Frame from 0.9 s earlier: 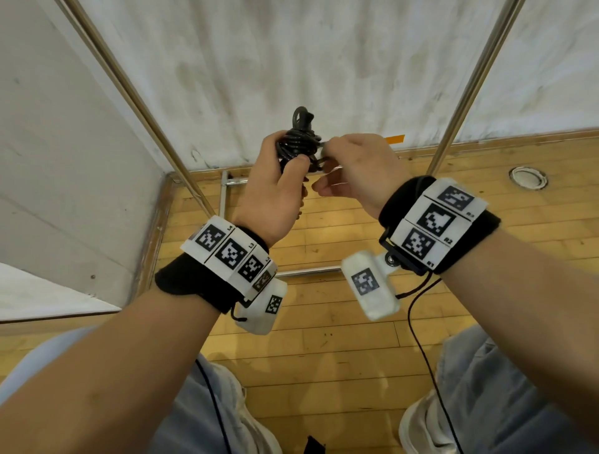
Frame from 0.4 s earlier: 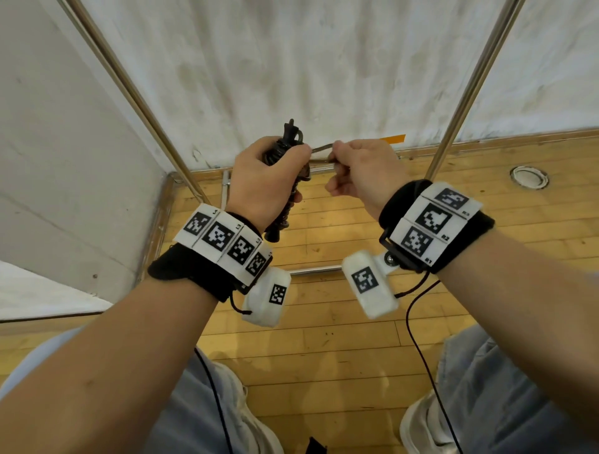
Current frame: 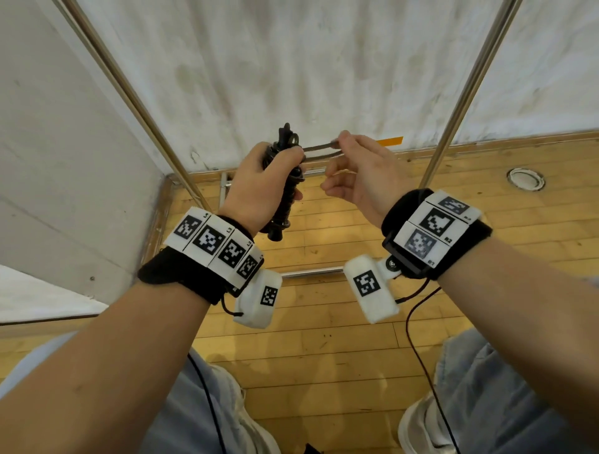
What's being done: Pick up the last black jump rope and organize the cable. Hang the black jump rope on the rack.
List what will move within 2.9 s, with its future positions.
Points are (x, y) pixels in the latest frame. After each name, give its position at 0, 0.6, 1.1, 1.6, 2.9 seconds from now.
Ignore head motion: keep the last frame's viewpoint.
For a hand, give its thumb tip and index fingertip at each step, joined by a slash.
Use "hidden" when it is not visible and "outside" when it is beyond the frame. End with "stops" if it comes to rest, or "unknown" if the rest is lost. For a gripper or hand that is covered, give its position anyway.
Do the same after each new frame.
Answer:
bundled black jump rope: (284, 176) (281, 180) (296, 185) (342, 146) hidden
left hand: (300, 146)/(296, 153) (305, 166)/(300, 171) (310, 160)/(310, 145) (359, 70)/(355, 79) unknown
right hand: (339, 133)/(326, 148) (321, 154)/(322, 168) (329, 135)/(328, 143) (377, 42)/(371, 16) unknown

